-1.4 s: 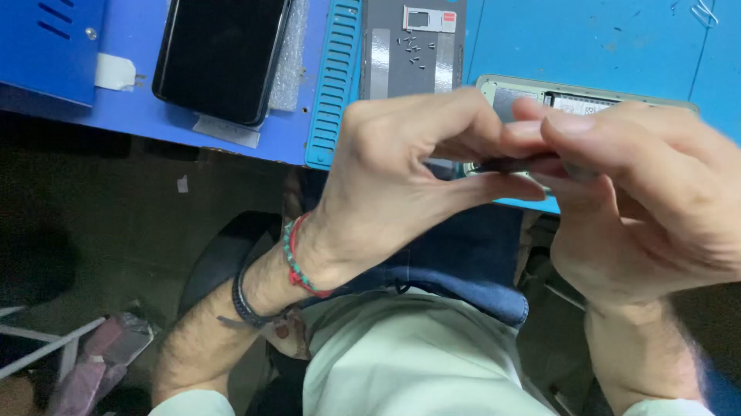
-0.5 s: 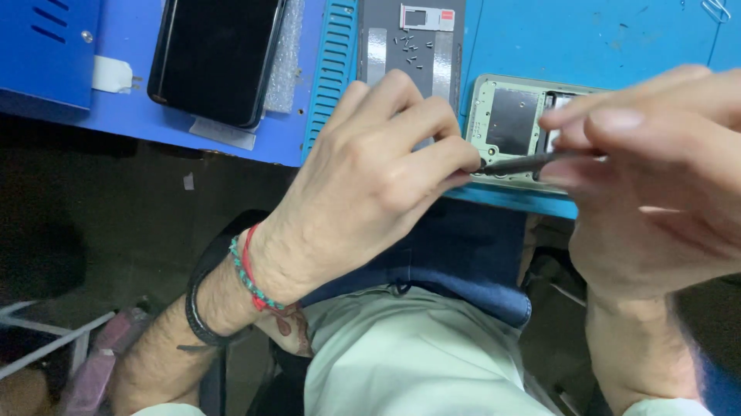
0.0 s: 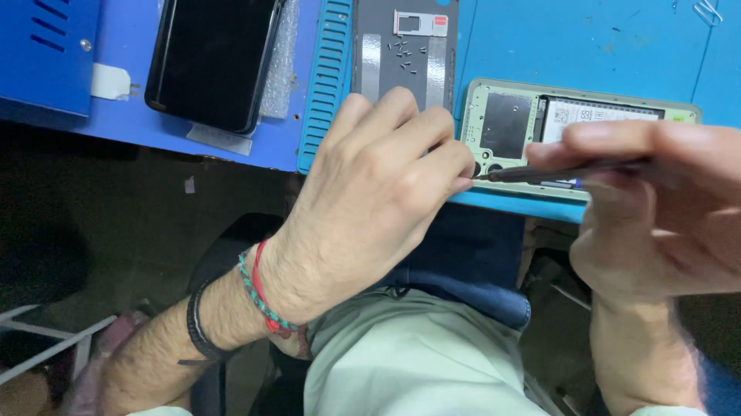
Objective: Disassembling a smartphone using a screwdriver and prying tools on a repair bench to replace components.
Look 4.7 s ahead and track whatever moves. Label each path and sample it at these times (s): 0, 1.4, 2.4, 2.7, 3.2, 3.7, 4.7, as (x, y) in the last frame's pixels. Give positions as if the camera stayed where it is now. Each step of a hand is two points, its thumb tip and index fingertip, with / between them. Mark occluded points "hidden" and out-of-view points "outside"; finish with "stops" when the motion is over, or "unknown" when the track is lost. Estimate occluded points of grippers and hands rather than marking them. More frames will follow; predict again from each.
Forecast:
dark precision screwdriver: (556, 173) (618, 150) (546, 100) (523, 113) (519, 117) (537, 111) (554, 91)
left hand: (467, 161)/(439, 174) (398, 25)/(391, 30) (510, 152)/(539, 66) (546, 141)/(487, 115) (547, 142)/(520, 99) (535, 169)/(539, 75) (453, 108)/(459, 127)
right hand: (624, 165)/(665, 135) (728, 135)/(698, 119) (529, 137)/(589, 51) (576, 81)/(552, 72) (551, 95)/(562, 60) (546, 98)/(570, 59) (616, 78)/(623, 8)

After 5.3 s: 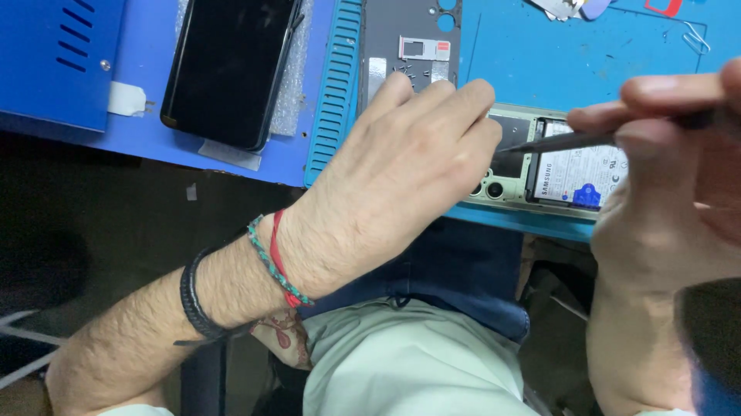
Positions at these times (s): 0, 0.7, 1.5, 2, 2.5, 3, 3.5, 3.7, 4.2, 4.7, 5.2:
dark precision screwdriver: (591, 138) (611, 121) (546, 90) (521, 95) (519, 90) (514, 100) (524, 81) (525, 98) (540, 72) (594, 64) (559, 58)
left hand: (440, 123)/(452, 164) (378, 42)/(379, 56) (444, 86)/(445, 93) (518, 123)/(537, 53) (511, 113)/(544, 60) (519, 134)/(490, 103) (466, 124)/(460, 114) (471, 122)/(458, 118) (472, 119)/(451, 115) (461, 84)/(463, 112) (358, 57)/(379, 57)
right hand: (662, 120)/(728, 70) (711, 85)/(688, 55) (587, 53)/(640, 1) (540, 45)/(573, 34) (541, 33)/(575, 21) (544, 58)/(564, 45) (575, 49)/(546, 5) (529, 45)/(577, 31) (571, 52)/outside (621, 32)/outside (569, 23)/outside

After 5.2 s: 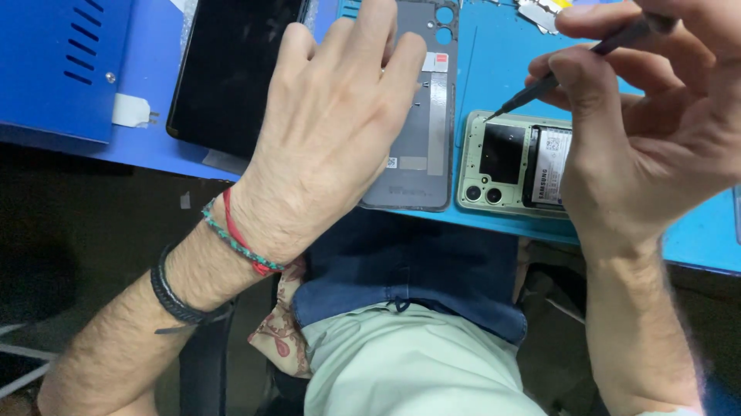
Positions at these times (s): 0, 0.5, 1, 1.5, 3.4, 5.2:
dark precision screwdriver: (562, 74) (546, 73) (547, 84) (550, 79) (558, 81) outside
left hand: (367, 71)/(387, 71) (483, 118)/(492, 88) (545, 107)/(549, 83) (552, 114)/(500, 89) (480, 96)/(470, 108) (466, 156)/(490, 95)
right hand: (570, 41)/(637, 1) (572, 59)/(597, 3) (569, 29)/(573, 15) (589, 33)/outside (550, 63)/outside outside

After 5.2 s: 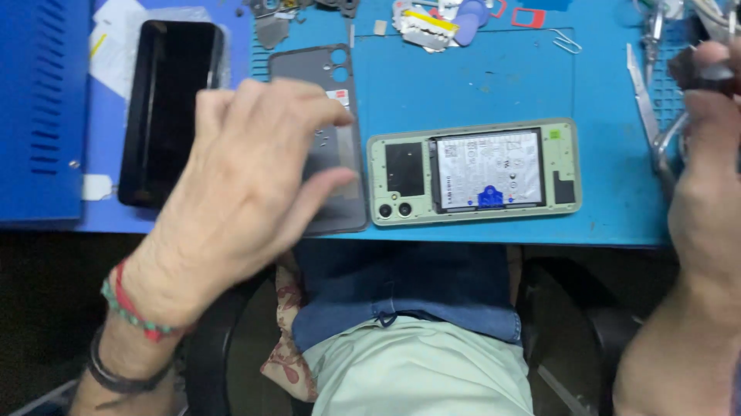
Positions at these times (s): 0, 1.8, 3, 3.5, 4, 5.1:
dark precision screwdriver: (709, 73) outside stops
light green smartphone body: (475, 172) (491, 197) (498, 209) (509, 200) (516, 231) (473, 194)
left hand: (347, 171)/(339, 119) (450, 222)/(475, 145) (464, 211)/(476, 174) (440, 210)/(387, 123) (462, 247)/(429, 158) (422, 201)/(446, 155)
right hand: (706, 96)/(710, 48) (695, 354)/(630, 279) unknown

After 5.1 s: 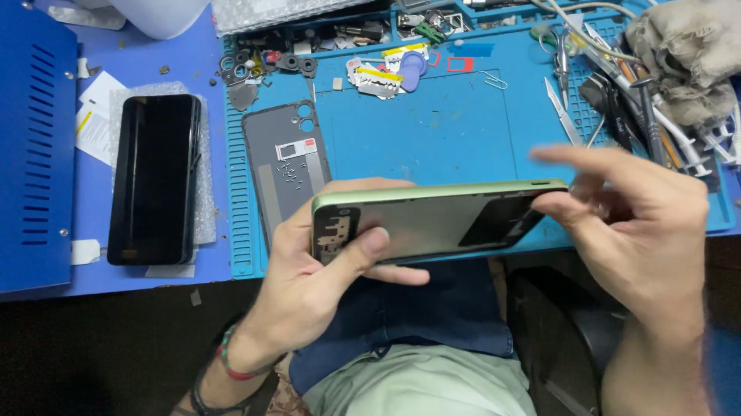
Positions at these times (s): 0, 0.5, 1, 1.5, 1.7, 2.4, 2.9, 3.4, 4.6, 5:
light green smartphone body: (438, 220) (461, 187) (452, 161) (457, 164) (453, 169) (453, 186) (455, 186) (455, 187) (437, 213) (435, 215)
thin metal pry tool: (593, 206) (609, 205) (677, 205) (655, 212) (666, 179) (592, 150) (586, 160) (587, 163) (574, 189) (572, 188)
left hand: (385, 233)/(401, 192) (409, 189)/(396, 169) (498, 223)/(476, 108) (493, 230)/(473, 115) (492, 239)/(467, 122) (487, 245)/(474, 131) (486, 250)/(471, 133) (489, 248)/(461, 137) (458, 282)/(469, 132) (460, 280)/(467, 132)
right hand: (530, 191)/(549, 155) (551, 182)/(559, 181) outside/(708, 146) (653, 197)/(657, 180) (688, 183)/(646, 157) (598, 147)/(571, 139) (588, 164)/(565, 149) (588, 167)/(571, 150) (575, 189)/(558, 181) (567, 187)/(552, 181)

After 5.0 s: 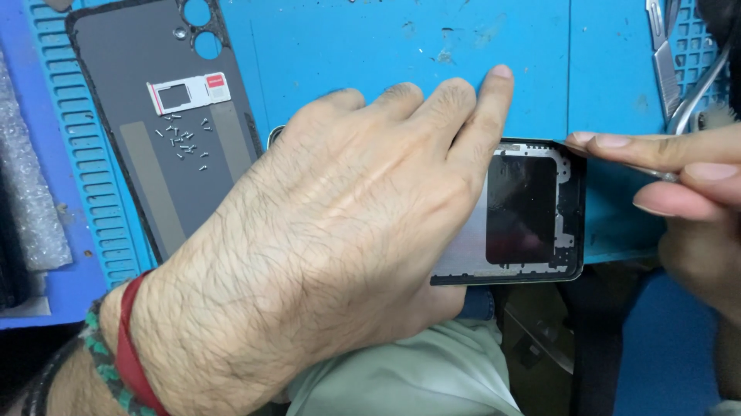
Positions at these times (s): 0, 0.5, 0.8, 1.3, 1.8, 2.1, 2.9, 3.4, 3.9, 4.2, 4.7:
thin metal pry tool: (646, 170) (651, 175) (649, 175) (646, 171) (620, 138) (611, 139) (647, 156) (636, 173) (635, 177) (639, 178) (637, 166)
left hand: (460, 301)/(501, 69) (456, 296)/(502, 72) (455, 296)/(502, 70) (458, 296)/(498, 75) (454, 285)/(487, 80) (454, 286)/(483, 84) (465, 301)/(485, 81) (446, 293)/(489, 77) stops
right hand: (644, 172)/(608, 151) (651, 178)/(616, 158) (660, 183)/(633, 163) (648, 169)/(596, 150) (624, 124)/(567, 136) (605, 121)/(566, 137) (649, 156)/(595, 138) (660, 185)/(639, 171) (650, 176)/(601, 163) (653, 177)/(607, 170) (634, 153)/(582, 153)

